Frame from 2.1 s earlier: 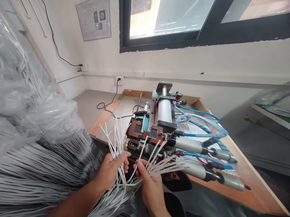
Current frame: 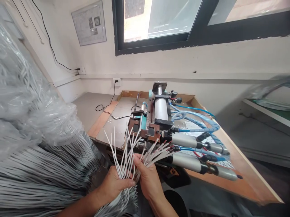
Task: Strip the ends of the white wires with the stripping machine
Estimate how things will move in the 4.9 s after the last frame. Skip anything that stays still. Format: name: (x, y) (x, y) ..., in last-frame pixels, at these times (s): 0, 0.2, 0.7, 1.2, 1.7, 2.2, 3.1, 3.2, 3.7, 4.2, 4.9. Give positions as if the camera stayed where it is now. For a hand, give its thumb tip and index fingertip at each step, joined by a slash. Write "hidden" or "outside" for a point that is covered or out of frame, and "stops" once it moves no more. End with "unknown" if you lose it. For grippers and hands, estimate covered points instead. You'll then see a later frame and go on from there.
bundle of white wires: (130, 175) (129, 182) (127, 187) (128, 183) (127, 178) (127, 175) (129, 179) (129, 179) (130, 183) (128, 184) (130, 181)
left hand: (136, 182)/(135, 181) (128, 168)/(132, 170) (123, 162)/(124, 162) (123, 160)/(127, 164) (121, 154)/(125, 156) (133, 167)/(131, 167) (132, 174)/(133, 180) (133, 175)/(132, 181) (130, 173)/(130, 174) (122, 163)/(124, 159) (133, 176)/(133, 190)
right hand: (135, 156)/(134, 157) (139, 163)/(138, 162) (140, 163)/(140, 166) (137, 162)/(134, 161) (139, 151)/(138, 154) (136, 152)/(131, 153) (135, 154)/(132, 157) (136, 156)/(134, 159) (137, 157)/(135, 159) (137, 158)/(137, 161) (132, 164)/(131, 164)

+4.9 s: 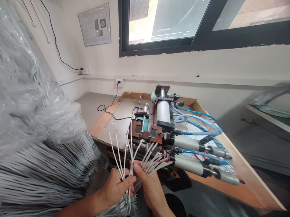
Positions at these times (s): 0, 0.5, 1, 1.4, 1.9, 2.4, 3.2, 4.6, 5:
bundle of white wires: (132, 181) (132, 186) (133, 185) (136, 179) (135, 186) (133, 183) (135, 181) (134, 178) (137, 178)
left hand: (135, 176)/(135, 190) (126, 165)/(131, 167) (128, 168)/(133, 171) (136, 178)/(138, 194) (129, 168)/(134, 169) (130, 168)/(134, 177) (128, 164)/(131, 166) (138, 175)/(140, 175) (136, 178)/(136, 178)
right hand: (135, 165)/(133, 164) (140, 165)/(141, 164) (140, 158)/(140, 160) (140, 160)/(138, 161) (143, 167)/(141, 167) (136, 164)/(134, 161) (141, 158)/(140, 159) (131, 165)/(130, 166) (136, 163)/(135, 165)

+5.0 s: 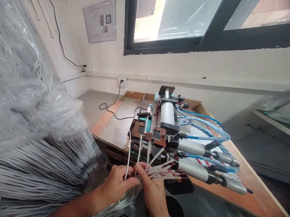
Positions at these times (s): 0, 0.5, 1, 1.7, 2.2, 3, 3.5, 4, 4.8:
bundle of white wires: (138, 180) (137, 182) (142, 181) (144, 176) (144, 188) (139, 169) (136, 160) (130, 176) (125, 186)
left hand: (137, 179)/(137, 179) (125, 168)/(132, 173) (134, 180)/(136, 194) (141, 188)/(139, 204) (148, 211)/(144, 170) unknown
right hand: (138, 165)/(137, 166) (143, 158)/(144, 161) (147, 164)/(145, 161) (141, 159)/(140, 163) (146, 173)/(141, 177) outside unknown

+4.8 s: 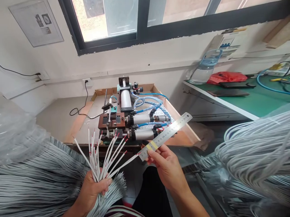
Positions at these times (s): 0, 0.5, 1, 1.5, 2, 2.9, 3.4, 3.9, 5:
steel ruler with yellow tape: (165, 137) (166, 138) (168, 138) (163, 139) (162, 140) (157, 135) (158, 137) (160, 133) (160, 131)
left hand: (110, 179)/(106, 185) (111, 179)/(107, 185) (110, 178)/(105, 184) (110, 179)/(106, 184) (109, 180)/(105, 185) (110, 182)/(105, 187) (109, 184)/(104, 187) (110, 184)/(104, 187) (113, 186)/(107, 188)
right hand: (149, 150)/(149, 148) (149, 150)/(149, 148) (151, 149)/(151, 147) (147, 151)/(146, 148) (146, 151)/(146, 150) (138, 151)/(138, 150) (138, 153)/(138, 153) (143, 146)/(142, 146) (142, 145)/(141, 144)

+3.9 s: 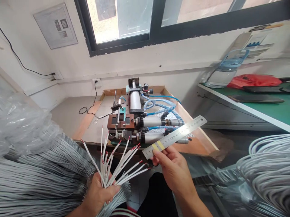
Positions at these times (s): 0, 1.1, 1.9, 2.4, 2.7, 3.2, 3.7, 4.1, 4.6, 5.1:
bundle of white wires: (108, 180) (111, 179) (112, 180) (114, 182) (114, 183) (113, 182) (113, 181) stops
steel ruler with yellow tape: (174, 137) (174, 136) (176, 135) (176, 134) (169, 134) (172, 133) (172, 133) (172, 134) (188, 131) (172, 132)
left hand: (117, 185)/(112, 187) (121, 188)/(115, 188) (122, 191)/(115, 191) (122, 195)/(115, 188) (121, 197)/(114, 186) (122, 195)/(114, 188) (121, 194)/(113, 188) (120, 194)/(113, 188) (120, 193)/(113, 184) (121, 190)/(115, 190)
right hand: (154, 150)/(153, 150) (154, 148)/(153, 147) (156, 148)/(155, 148) (157, 145)/(156, 145) (156, 146)/(155, 145) (156, 148)/(154, 146) (156, 148)/(155, 146) (156, 148)/(154, 146) (161, 145)/(161, 144) (150, 147)/(149, 147)

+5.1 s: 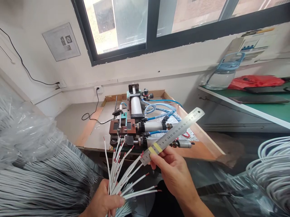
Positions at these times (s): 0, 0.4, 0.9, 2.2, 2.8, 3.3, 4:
bundle of white wires: (116, 187) (117, 187) (118, 188) (122, 195) (124, 203) (126, 205) (126, 202)
steel ruler with yellow tape: (172, 136) (172, 136) (182, 131) (167, 130) (170, 135) (167, 141) (166, 140)
left hand: (124, 199)/(118, 199) (125, 202)/(117, 202) (125, 203)/(119, 198) outside/(124, 202) outside outside outside
right hand: (152, 152)/(151, 152) (150, 152)/(150, 152) (156, 146)/(155, 145) (146, 147)/(146, 145) (151, 152)/(151, 150) (152, 156)/(152, 155) (152, 154)/(151, 153)

